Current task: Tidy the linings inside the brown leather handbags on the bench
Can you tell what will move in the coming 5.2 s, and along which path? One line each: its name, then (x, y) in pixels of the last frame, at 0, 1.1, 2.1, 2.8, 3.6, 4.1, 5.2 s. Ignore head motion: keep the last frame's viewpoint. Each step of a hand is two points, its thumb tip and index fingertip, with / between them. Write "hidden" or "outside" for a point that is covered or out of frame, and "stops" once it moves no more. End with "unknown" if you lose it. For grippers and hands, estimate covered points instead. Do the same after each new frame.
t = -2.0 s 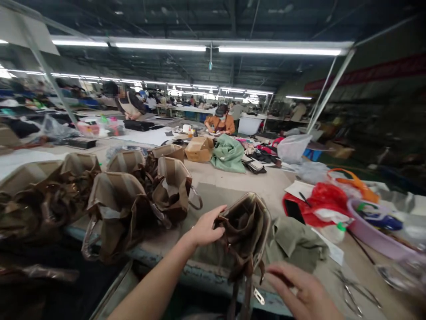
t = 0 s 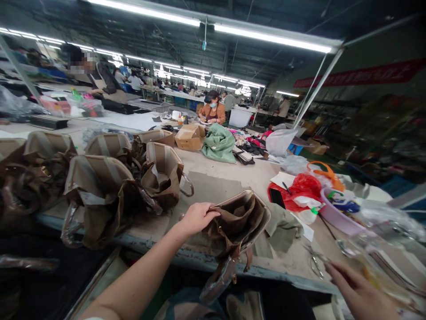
left hand: (218, 213)/(217, 212) (218, 208)/(217, 211) (220, 206)/(220, 207) (219, 205)/(220, 207) (223, 204)/(222, 209) (223, 203)/(220, 210) (229, 203)/(232, 202)
right hand: (318, 262)/(317, 256) (234, 200)/(238, 204) (235, 197)/(239, 201) stops

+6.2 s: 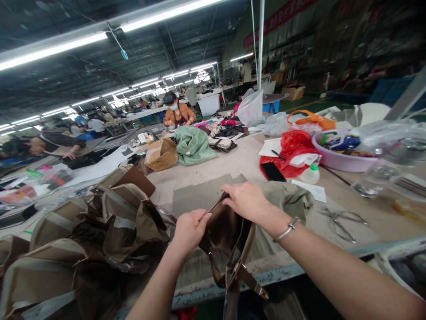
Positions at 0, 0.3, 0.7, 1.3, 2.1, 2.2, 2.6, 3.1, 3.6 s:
left hand: (209, 214)/(204, 226) (209, 215)/(204, 227) (208, 215)/(207, 222) (213, 207)/(208, 214) (215, 209)/(210, 214) (219, 209)/(214, 211) (224, 199)/(218, 205) (225, 200)/(219, 206) (230, 196)/(227, 193)
right hand: (226, 201)/(226, 193) (226, 200)/(226, 196) (225, 199)/(227, 198) (231, 201)/(226, 192) (230, 195)/(231, 195) (230, 195)/(232, 195) (237, 196)/(229, 182) (237, 191)/(235, 191) (235, 188)/(235, 192)

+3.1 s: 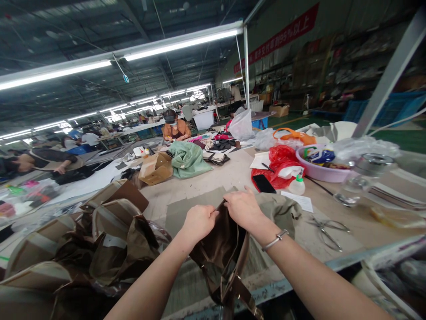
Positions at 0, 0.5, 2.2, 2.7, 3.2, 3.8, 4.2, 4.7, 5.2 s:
brown leather handbag: (221, 249) (220, 247) (227, 244) (250, 263) (252, 263) (237, 251) (238, 247) stops
left hand: (217, 213)/(212, 219) (221, 209)/(219, 207) (214, 203)/(212, 208) (214, 235)/(203, 230) (259, 241)/(251, 228) (243, 222)/(235, 225) (244, 218)/(236, 223) (243, 215)/(235, 220) (243, 219)/(234, 222)
right hand: (227, 204)/(227, 204) (226, 201)/(226, 205) (266, 309)/(257, 292) (298, 254)/(285, 245) (287, 254)/(277, 236) (258, 222)/(251, 220) (260, 220)/(255, 223) (252, 221)/(248, 212) (254, 217)/(252, 222)

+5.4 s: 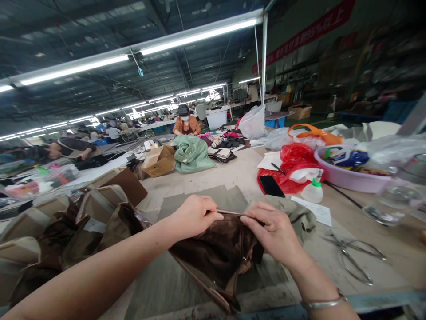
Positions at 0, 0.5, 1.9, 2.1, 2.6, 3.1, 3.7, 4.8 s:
brown leather handbag: (218, 254) (218, 253) (215, 257) (216, 257) (237, 260) (233, 259) (234, 260) (239, 264)
left hand: (223, 216)/(215, 220) (219, 211)/(213, 215) (219, 216)/(212, 219) (212, 221)/(205, 221) (228, 212)/(219, 217) (224, 210)/(217, 216) (221, 219)/(214, 218) (216, 227)/(215, 201)
right hand: (246, 217)/(245, 226) (245, 217)/(245, 225) (229, 215)/(230, 217) (233, 214)/(237, 221) (253, 222)/(263, 233) (243, 227)/(250, 219) (243, 216)/(252, 226) (236, 211)/(241, 220)

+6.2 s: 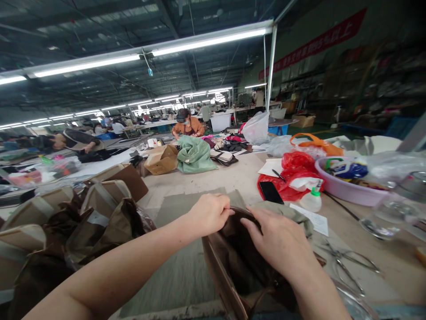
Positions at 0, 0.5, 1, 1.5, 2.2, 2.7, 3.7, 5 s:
brown leather handbag: (252, 267) (250, 266) (250, 267) (248, 266) (244, 274) (227, 294) (233, 274) (236, 274)
left hand: (232, 212)/(226, 213) (232, 211)/(224, 214) (232, 213)/(224, 214) (230, 213)/(225, 215) (206, 244)/(206, 205) (209, 241)/(213, 214) (225, 220)/(219, 223) (227, 230)/(221, 233)
right hand: (248, 221)/(246, 211) (242, 215)/(246, 222) (243, 216)/(247, 225) (241, 216)/(244, 221) (237, 217)/(242, 223) (236, 227)/(240, 238) (237, 226)/(231, 220) (242, 225)/(235, 217)

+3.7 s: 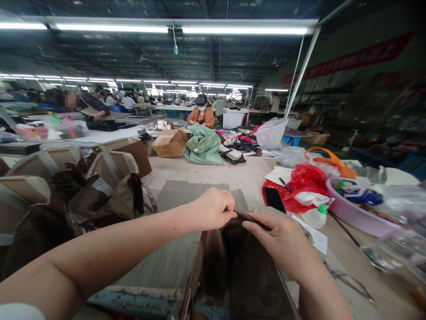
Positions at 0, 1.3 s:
left hand: (236, 215)/(229, 218) (238, 227)/(231, 228)

